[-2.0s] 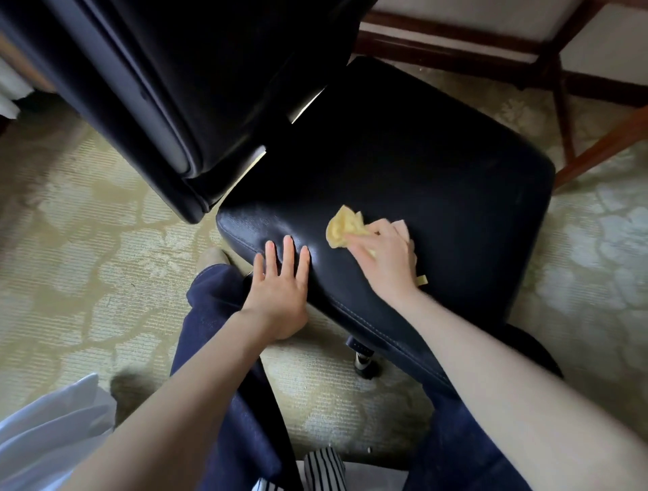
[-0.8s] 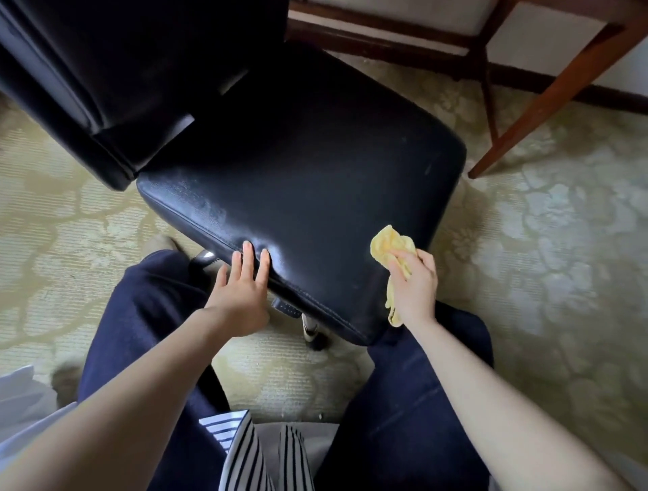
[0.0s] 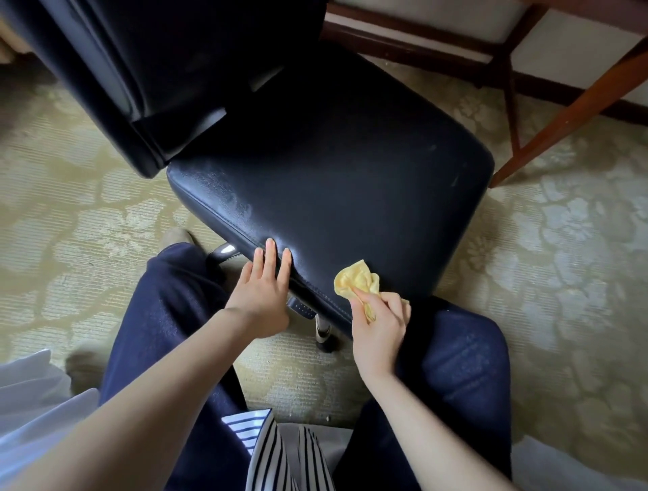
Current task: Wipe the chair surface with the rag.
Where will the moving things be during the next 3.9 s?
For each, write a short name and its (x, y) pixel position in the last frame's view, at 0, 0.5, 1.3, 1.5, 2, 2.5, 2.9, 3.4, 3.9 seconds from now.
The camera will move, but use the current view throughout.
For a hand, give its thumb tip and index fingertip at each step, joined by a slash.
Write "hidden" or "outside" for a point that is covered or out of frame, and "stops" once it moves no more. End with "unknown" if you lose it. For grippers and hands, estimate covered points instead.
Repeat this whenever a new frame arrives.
yellow rag: (357, 283) (275, 184) (258, 221) (296, 257) (349, 319) (472, 318) hidden hidden hidden
left hand: (272, 303)/(283, 245) (236, 284)/(272, 242) (206, 259)/(216, 220) (218, 273)/(226, 235) (264, 319)/(271, 272) (553, 359)/(518, 299) unknown
right hand: (352, 302)/(353, 290) (275, 193)/(276, 190) (246, 241)/(237, 236) (289, 277)/(275, 274) (343, 333)/(330, 332) (486, 300)/(493, 234) unknown

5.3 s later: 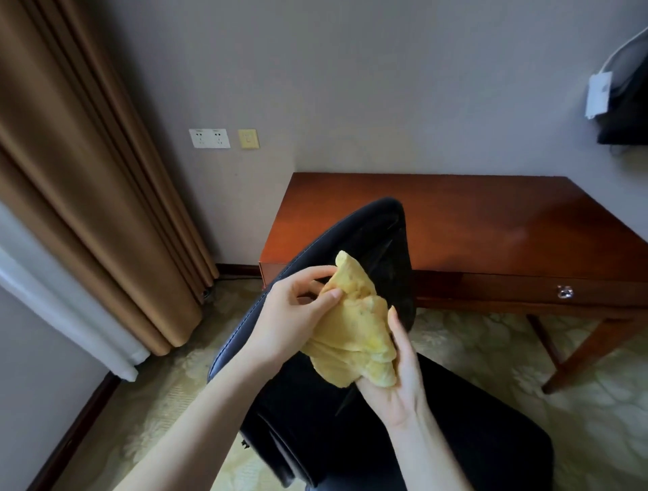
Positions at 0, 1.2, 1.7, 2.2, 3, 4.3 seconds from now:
yellow rag: (352, 326) (299, 282) (328, 249) (490, 208) (349, 210) (447, 197)
black leather office chair: (359, 415) (384, 384) (397, 381) (395, 370) (408, 373) (395, 351)
left hand: (342, 288)/(349, 270) (269, 325)/(264, 258) (287, 283)/(304, 228) (301, 267)/(319, 216) (311, 263)/(322, 224) (341, 253)/(326, 207)
right hand: (379, 306)/(337, 304) (275, 302)/(291, 279) (320, 275)/(323, 238) (469, 205)/(494, 212) (334, 229)/(340, 207) (443, 223)/(438, 189)

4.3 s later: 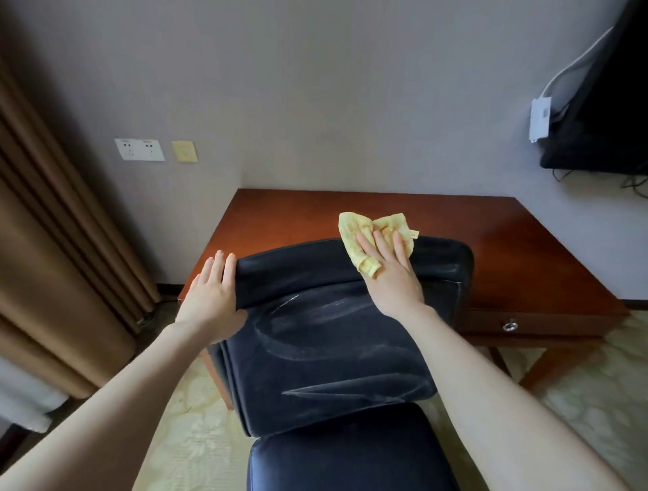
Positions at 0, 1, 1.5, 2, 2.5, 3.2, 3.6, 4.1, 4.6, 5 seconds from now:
yellow rag: (373, 237) (412, 260) (315, 269) (442, 271) (453, 282) (261, 312) (350, 292) (474, 295) (330, 234) (258, 255)
black leather office chair: (339, 390) (338, 382) (336, 388) (336, 387) (325, 382) (316, 385) (328, 386) (338, 388) (316, 387) (316, 386)
left hand: (248, 305)/(231, 249) (238, 307)/(240, 250) (234, 305)/(240, 249) (232, 307)/(240, 247) (228, 311)/(236, 255) (214, 324)/(218, 266) (218, 319)/(223, 263) (226, 322)/(226, 264) (223, 320)/(225, 265) (213, 340)/(200, 287)
right hand: (369, 266)/(362, 228) (388, 262)/(414, 256) (330, 304)/(306, 269) (428, 300)/(438, 262) (431, 277)/(446, 279) (259, 351)/(247, 310) (359, 327)/(340, 288) (452, 300)/(475, 284) (300, 246)/(311, 217) (251, 290)/(232, 250)

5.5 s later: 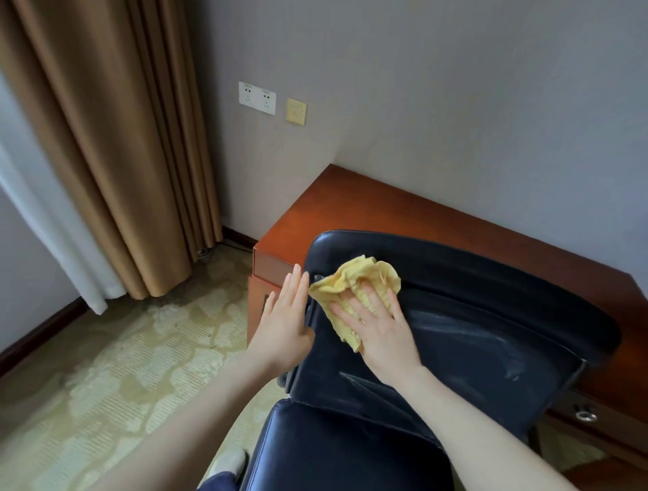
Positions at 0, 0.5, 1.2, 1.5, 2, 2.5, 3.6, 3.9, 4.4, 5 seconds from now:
yellow rag: (354, 290) (347, 275) (323, 311) (419, 327) (549, 373) (382, 312) (515, 342) (400, 324) (413, 344) (541, 385)
black leather office chair: (385, 405) (370, 404) (370, 404) (370, 404) (389, 396) (396, 397) (404, 404) (397, 399) stops
left hand: (303, 321)/(304, 265) (271, 343)/(269, 283) (250, 362)/(246, 303) (298, 350)/(312, 297) (330, 325)/(355, 279) (324, 326)/(354, 280) (321, 331)/(355, 285) stops
right hand: (362, 330)/(333, 296) (368, 304)/(335, 262) (344, 315)/(316, 303) (444, 363)/(415, 318) (514, 356)/(544, 359) (358, 342)/(380, 300) (479, 346)/(517, 327) (372, 346)/(403, 311) (438, 374)/(414, 338) (508, 377)/(546, 371)

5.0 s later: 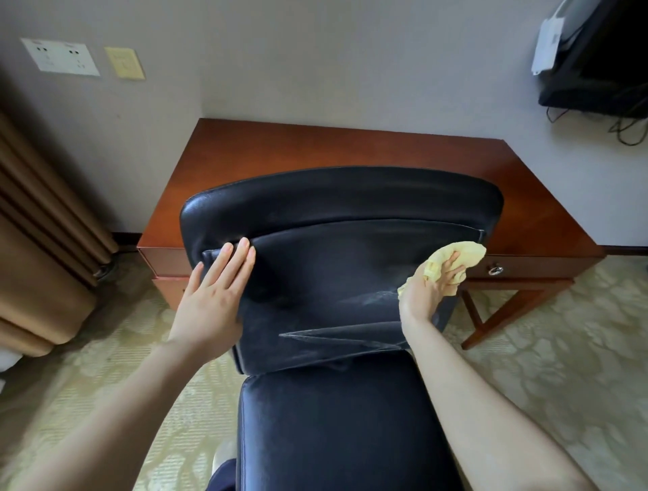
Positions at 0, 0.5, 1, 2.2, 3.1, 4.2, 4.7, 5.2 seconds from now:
yellow rag: (450, 265) (303, 263) (336, 290) (215, 307) (349, 252) (327, 311) (363, 243) (327, 256)
black leather office chair: (334, 339) (317, 341) (313, 344) (302, 347) (323, 348) (327, 343) (336, 340) (338, 340)
left hand: (227, 309)/(247, 245) (227, 303)/(246, 241) (221, 302)/(242, 241) (183, 398)/(154, 338) (233, 370)/(227, 308) (238, 345)/(249, 287) (251, 335)/(256, 278) (255, 337)/(258, 279)
right hand: (423, 270)/(451, 251) (286, 295)/(292, 249) (362, 310)/(325, 289) (224, 321)/(202, 307) (375, 254)/(332, 248) (342, 304)/(324, 312) (393, 248)/(352, 237) (346, 269)/(312, 253)

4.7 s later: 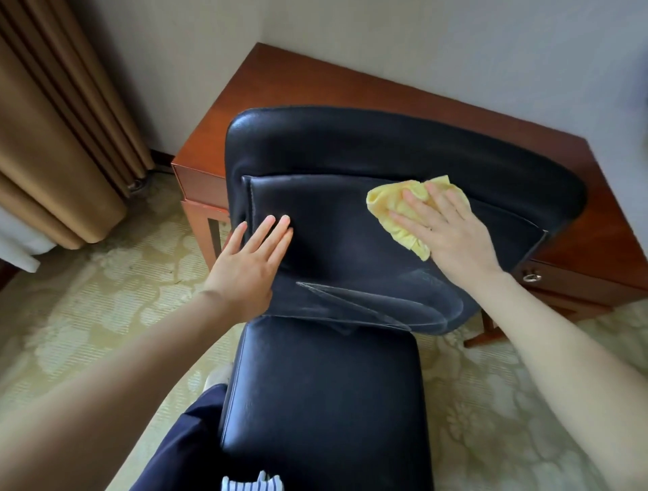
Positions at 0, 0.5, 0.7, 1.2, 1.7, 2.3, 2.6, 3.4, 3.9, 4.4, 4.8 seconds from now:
yellow rag: (407, 211) (364, 216) (374, 261) (465, 279) (470, 281) (334, 295) (366, 327) (320, 473) outside outside outside
black leather office chair: (349, 304) (351, 305) (350, 304) (348, 301) (347, 302) (344, 318) stops
left hand: (269, 275)/(287, 220) (273, 279)/(288, 221) (271, 279)/(287, 222) (276, 284)/(288, 225) (278, 284)/(291, 225) (299, 289)/(299, 234) (368, 325)/(369, 300) (317, 441)/(358, 405) outside outside outside
right hand: (438, 225)/(399, 201) (381, 235)/(350, 208) (397, 271)/(360, 255) (450, 312)/(467, 267) (454, 266)/(481, 273) (340, 284)/(337, 267) (356, 326)/(360, 282) outside/(370, 410) outside outside outside

